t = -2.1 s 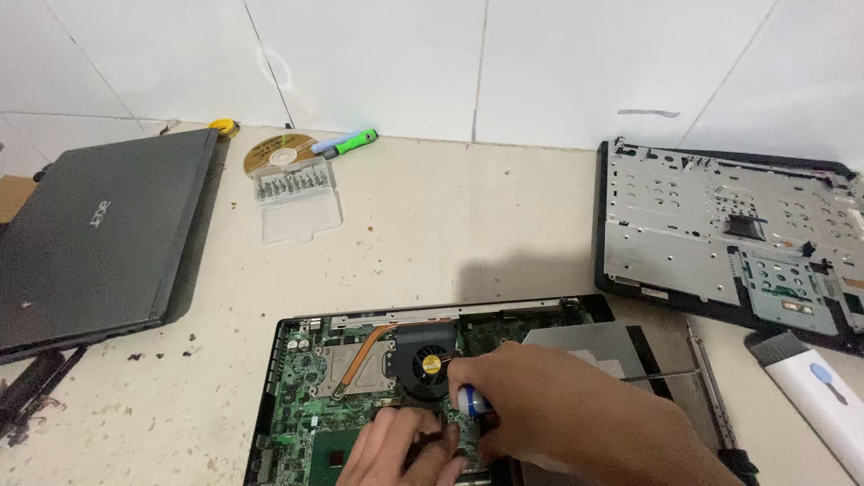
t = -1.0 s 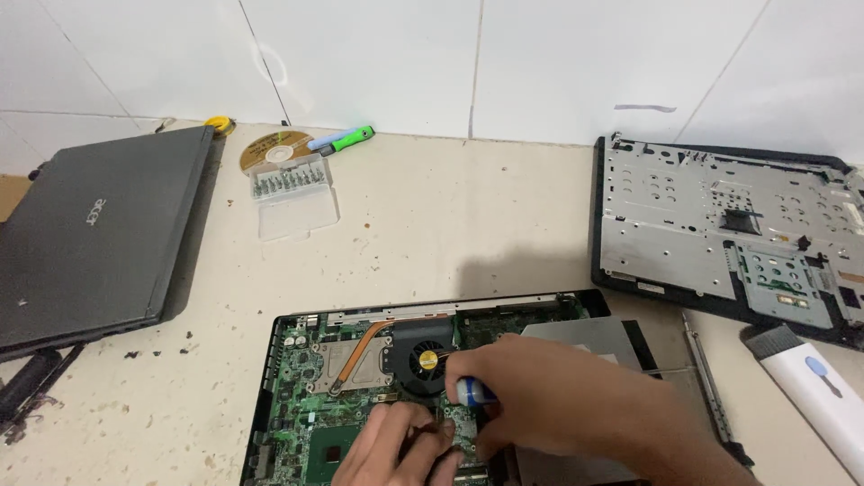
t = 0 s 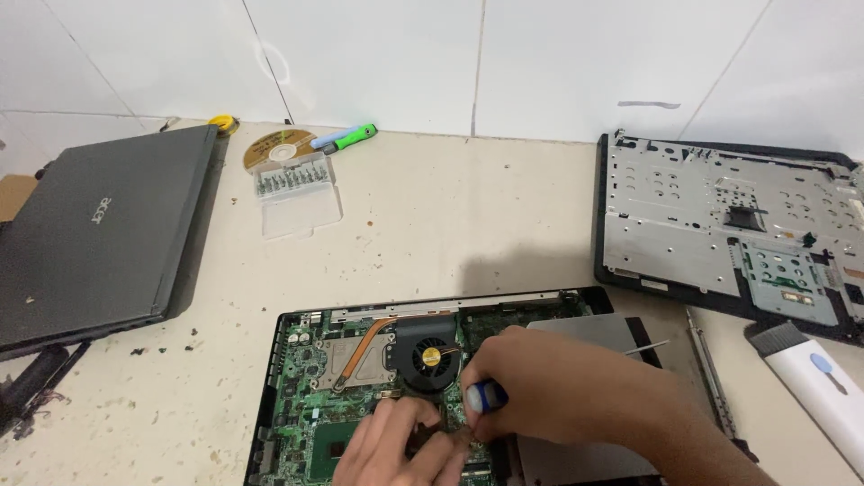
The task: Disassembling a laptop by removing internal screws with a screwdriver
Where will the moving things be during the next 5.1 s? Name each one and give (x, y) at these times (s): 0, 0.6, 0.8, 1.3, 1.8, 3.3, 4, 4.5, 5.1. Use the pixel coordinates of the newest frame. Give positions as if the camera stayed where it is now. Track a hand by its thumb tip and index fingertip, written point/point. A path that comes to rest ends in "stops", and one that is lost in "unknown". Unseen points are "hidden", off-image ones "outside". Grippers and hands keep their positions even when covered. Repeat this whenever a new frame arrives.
blue-handled screwdriver: (487, 396) (488, 403) (487, 385) (490, 367) (489, 391) (487, 401) (489, 403) (490, 401) (498, 397)
left hand: (463, 430)/(448, 449) (468, 434)/(461, 435) (457, 424)/(453, 419) (439, 413)/(442, 415) (466, 435)/(458, 437) (469, 441)/(456, 451) (459, 452)/(457, 453) (462, 451)/(460, 438) (461, 455)/(459, 404)
right hand: (486, 430)/(491, 432) (491, 430)/(491, 445) (481, 414)/(480, 425) (478, 389)/(480, 401) (494, 428)/(475, 433) (490, 420)/(514, 431) (489, 428)/(502, 434) (496, 430)/(492, 440) (506, 430)/(498, 439)

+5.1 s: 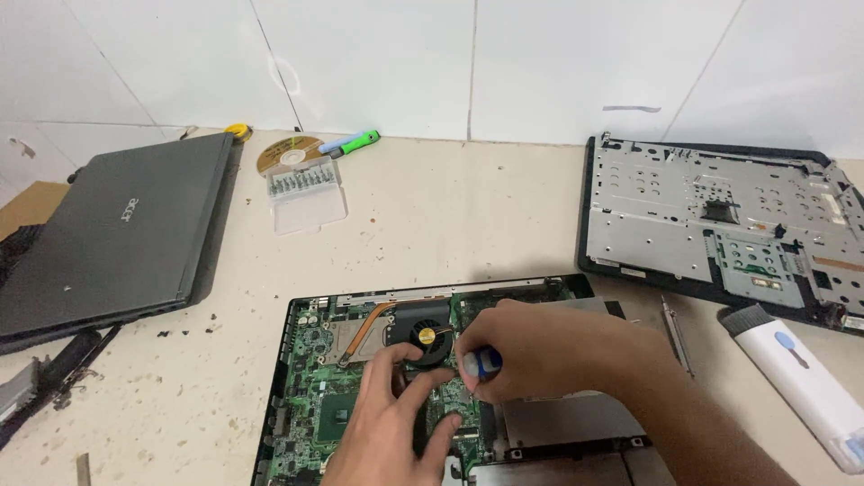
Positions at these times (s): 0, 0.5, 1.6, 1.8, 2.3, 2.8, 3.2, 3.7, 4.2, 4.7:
blue-handled screwdriver: (483, 362) (483, 365) (476, 370) (474, 372) (475, 377) (480, 370) (478, 373) (477, 378) (473, 377) (467, 359)
left hand: (454, 421)/(453, 377) (455, 417)/(450, 377) (453, 417)/(448, 373) (453, 413)/(446, 376) (455, 413)/(449, 378) (455, 416)/(451, 375) (453, 417)/(450, 375) (455, 415)/(449, 376) (456, 414)/(449, 375) (460, 425)/(457, 418)
right hand: (489, 389)/(483, 398) (487, 390)/(481, 402) (489, 395)/(480, 403) (482, 396)/(482, 402) (484, 398)/(484, 399) (493, 398)/(482, 408) (481, 398)/(485, 404) (474, 399)/(479, 400) (466, 410)/(461, 372) (463, 415)/(478, 368)

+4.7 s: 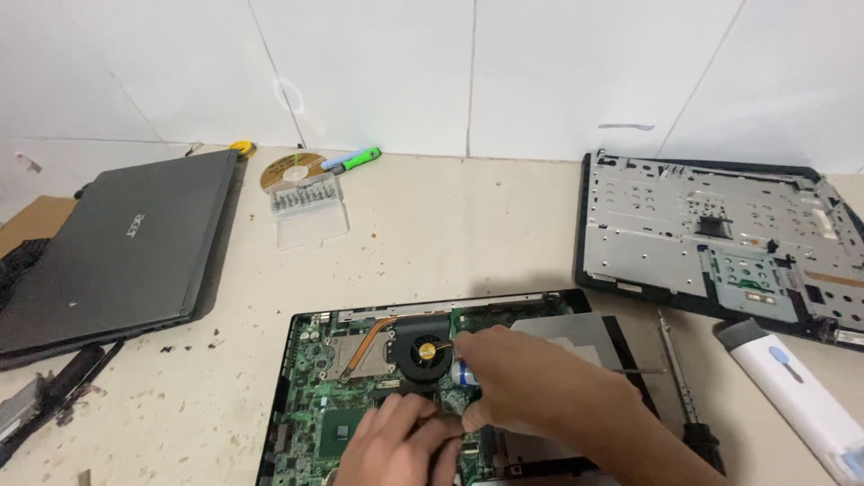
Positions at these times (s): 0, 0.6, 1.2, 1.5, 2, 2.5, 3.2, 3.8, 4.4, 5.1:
blue-handled screwdriver: (467, 373) (478, 361) (480, 356) (482, 357) (466, 375) (469, 362) (477, 361) (510, 329) (498, 327) (494, 326)
left hand: (460, 439)/(457, 432) (456, 450)/(470, 430) (459, 458)/(463, 426) (459, 456)/(465, 425) (470, 457)/(472, 432) (459, 459)/(468, 427) (456, 458)/(466, 427) (454, 458)/(466, 434) (457, 456)/(465, 432) (462, 451)/(465, 428)
right hand: (463, 429)/(478, 382) (470, 428)/(483, 358) (470, 431)/(479, 362) (473, 429)/(482, 364) (473, 428)/(470, 380) (479, 432)/(476, 364) (484, 437)/(471, 367) (470, 278)/(496, 335) (463, 276)/(497, 332) (457, 276)/(492, 332)

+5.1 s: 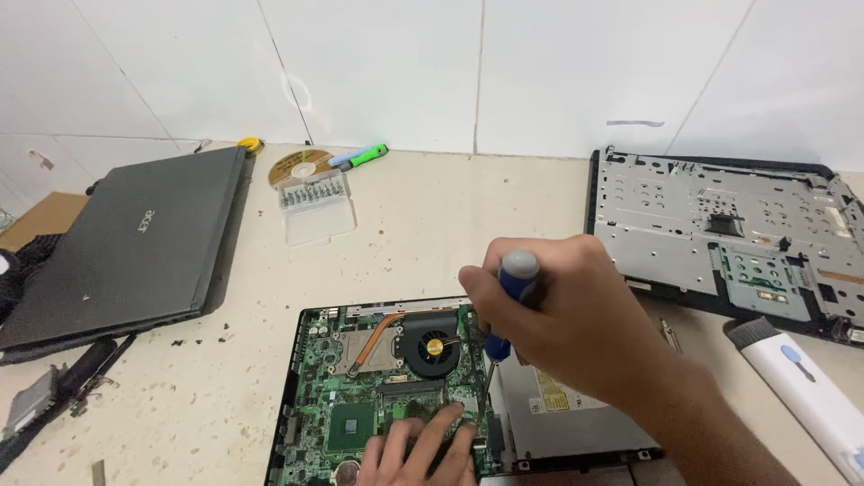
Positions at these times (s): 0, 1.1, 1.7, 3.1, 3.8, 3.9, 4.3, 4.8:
blue-handled screwdriver: (504, 321) (497, 315) (493, 328) (522, 331) (521, 328) (502, 334) (492, 352) (503, 341)
left hand: (469, 447)/(472, 424) (457, 455)/(471, 429) (461, 448)/(469, 424) (460, 446)/(466, 420) (509, 387)/(500, 387) (487, 379)/(503, 381) (494, 388)/(497, 404) (482, 384)/(492, 416)
right hand: (466, 271)/(501, 327) (481, 301)/(447, 276) (487, 344)/(448, 281) (512, 334)/(484, 284) (454, 334)/(564, 337) (488, 360)/(468, 293) (470, 352)/(470, 312) (444, 343)/(461, 301)

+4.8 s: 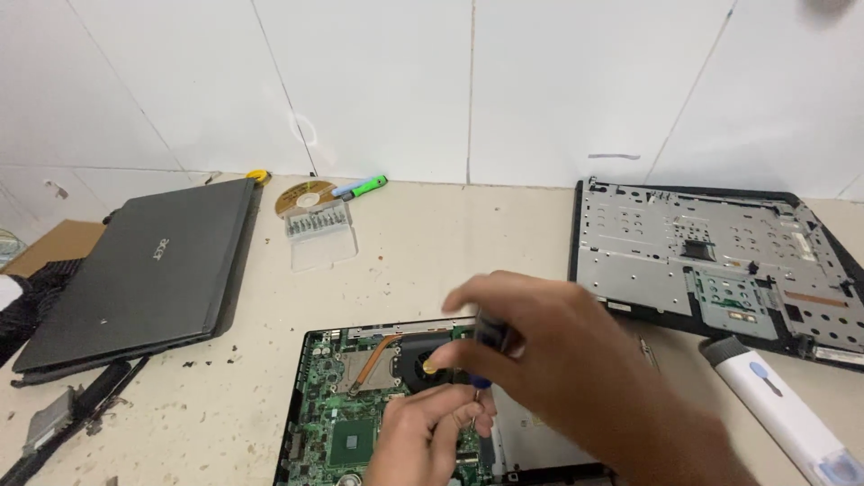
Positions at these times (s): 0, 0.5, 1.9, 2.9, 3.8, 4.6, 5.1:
blue-handled screwdriver: (485, 356) (470, 366) (474, 350) (496, 332) (493, 330) (469, 351) (491, 346)
left hand: (471, 397)/(480, 427) (461, 398)/(474, 436) (448, 413)/(478, 411) (403, 404)/(438, 381) (418, 410)/(440, 396) (439, 432)/(470, 417) (454, 418)/(472, 421)
right hand: (435, 358)/(449, 322) (465, 387)/(424, 304) (438, 359)/(488, 340) (473, 315)/(515, 316) (471, 311)/(507, 306) (469, 356)/(444, 312) (454, 320)/(524, 323)

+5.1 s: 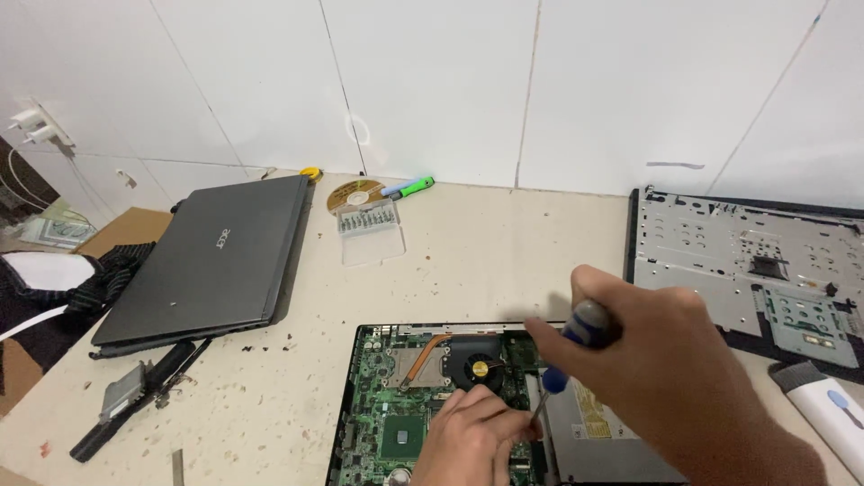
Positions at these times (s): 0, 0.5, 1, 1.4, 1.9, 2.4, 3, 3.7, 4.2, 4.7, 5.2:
blue-handled screwdriver: (567, 356) (559, 360) (540, 355) (550, 355) (552, 351) (654, 318) (621, 312) (569, 343) (581, 334) (572, 327) (592, 324)
left hand: (514, 427)/(531, 431) (519, 422)/(530, 416) (519, 421)/(528, 425) (510, 408)/(527, 421) (526, 416)/(532, 424) (451, 429)/(497, 401) (474, 408)/(493, 416) (420, 372)/(433, 360) (334, 319)/(333, 318) (331, 301)/(336, 302) (486, 329)/(484, 343)
right hand: (527, 328)/(604, 336) (517, 357)/(552, 358) (533, 349)/(492, 288) (502, 343)/(578, 341) (551, 365)/(540, 326) (644, 266)/(657, 301) (608, 265)/(629, 305) (554, 297)/(558, 310) (565, 288)/(581, 315) (564, 282)/(578, 309) (609, 275)/(591, 310)

